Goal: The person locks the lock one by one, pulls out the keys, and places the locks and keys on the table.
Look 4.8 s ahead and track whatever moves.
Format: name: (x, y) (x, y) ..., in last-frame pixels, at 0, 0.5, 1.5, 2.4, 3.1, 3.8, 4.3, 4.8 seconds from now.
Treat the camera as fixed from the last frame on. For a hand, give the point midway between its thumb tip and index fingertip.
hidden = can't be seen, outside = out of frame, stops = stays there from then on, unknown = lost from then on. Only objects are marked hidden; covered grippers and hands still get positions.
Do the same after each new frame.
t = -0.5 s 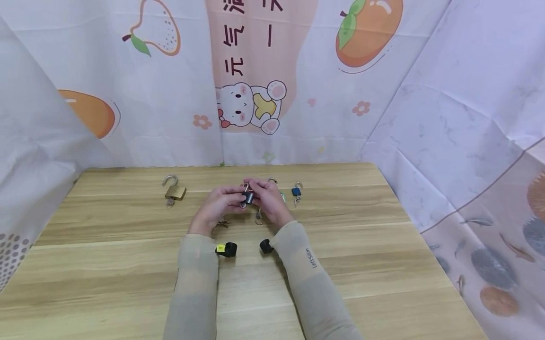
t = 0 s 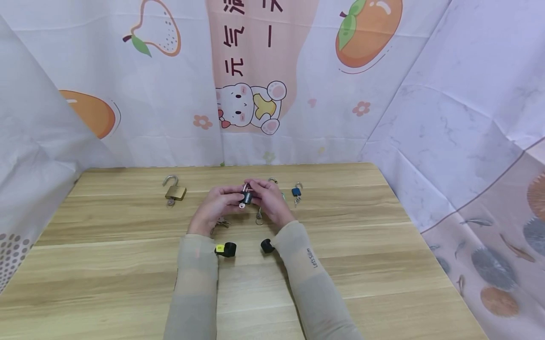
black padlock: (246, 197) (247, 196) (246, 194) (245, 194) (242, 190) (244, 188) (245, 185) (253, 179)
small silver key: (242, 205) (243, 204) (243, 202) (242, 202) (242, 199) (243, 197) stops

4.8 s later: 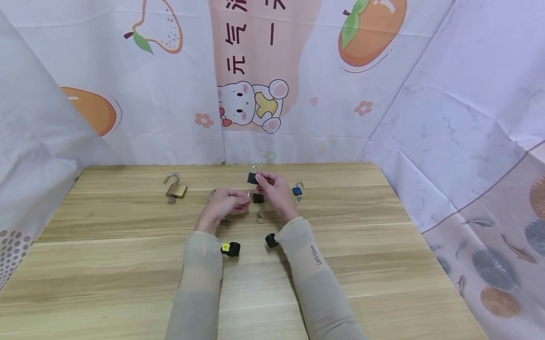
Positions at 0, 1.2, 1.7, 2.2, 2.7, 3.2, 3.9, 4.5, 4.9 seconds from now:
black padlock: (254, 178) (245, 187) (245, 188) (243, 188) (244, 189) (240, 190) (237, 192) stops
small silver key: (249, 195) hidden (242, 218) stops
left hand: (254, 199) (247, 224) (246, 223) (245, 222) (245, 192) (243, 192) (238, 196) stops
right hand: (259, 175) (251, 185) (250, 185) (249, 186) (249, 187) (249, 187) (245, 191) stops

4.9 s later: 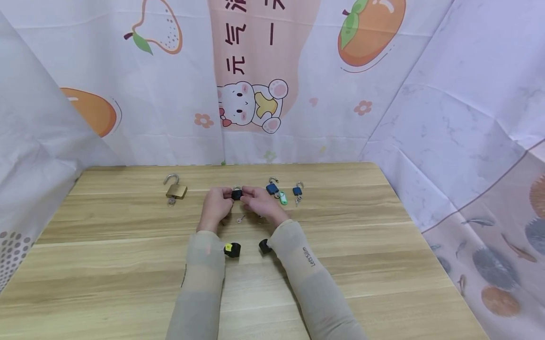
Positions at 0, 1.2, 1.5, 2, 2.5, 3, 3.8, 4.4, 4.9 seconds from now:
key with green tag: (282, 198) (278, 201) (273, 204) (276, 206) (275, 206) (275, 208) (272, 207) stops
left hand: (236, 196) (274, 193) (273, 193) (270, 193) (269, 190) (269, 189) (272, 191) stops
right hand: (245, 192) (279, 183) (278, 185) (281, 183) (279, 181) (277, 180) (275, 174) stops

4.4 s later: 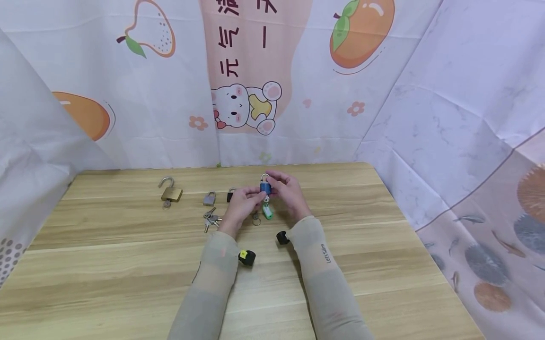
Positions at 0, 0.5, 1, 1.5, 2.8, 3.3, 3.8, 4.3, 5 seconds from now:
larger blue padlock: (266, 187) (265, 188) (265, 190) (264, 190) (271, 187) (268, 182) (268, 182) (268, 183) (276, 176)
left hand: (269, 192) (269, 191) (268, 192) (268, 192) (278, 196) (272, 190) (274, 192) (275, 194) (279, 200)
right hand: (270, 175) (270, 175) (269, 180) (268, 180) (278, 177) (274, 172) (272, 173) (270, 174) (281, 165)

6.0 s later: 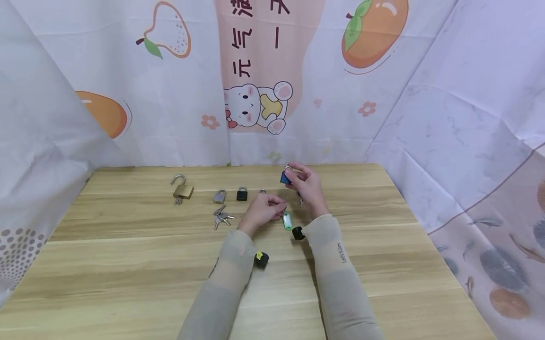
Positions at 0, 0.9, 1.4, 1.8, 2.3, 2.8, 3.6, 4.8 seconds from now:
larger blue padlock: (285, 178) (285, 179) (283, 182) (282, 187) (282, 192) (282, 194) (282, 194) hidden
left hand: (290, 207) (286, 207) (282, 195) (282, 191) (284, 195) (284, 196) (285, 198) (219, 178)
right hand: (291, 168) (289, 169) (288, 172) (287, 177) (289, 185) (289, 187) (288, 188) (257, 179)

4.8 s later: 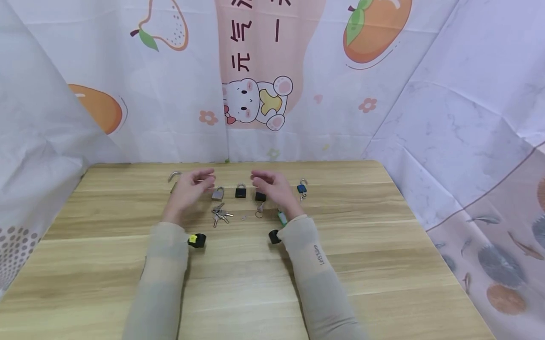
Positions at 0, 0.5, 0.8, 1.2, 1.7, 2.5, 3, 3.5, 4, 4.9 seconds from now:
large brass padlock with key: (175, 186) (175, 186) (181, 188) (182, 186) (185, 188) (220, 174) (231, 173) (229, 173) (227, 173) (240, 190)
left hand: (217, 175) (175, 173) (176, 178) (176, 179) (181, 181) (218, 167) (230, 172) (230, 174) (229, 174) (243, 192)
right hand: (256, 176) (205, 179) (194, 183) (192, 187) (192, 190) (228, 173) (240, 171) (239, 169) (237, 169) (241, 166)

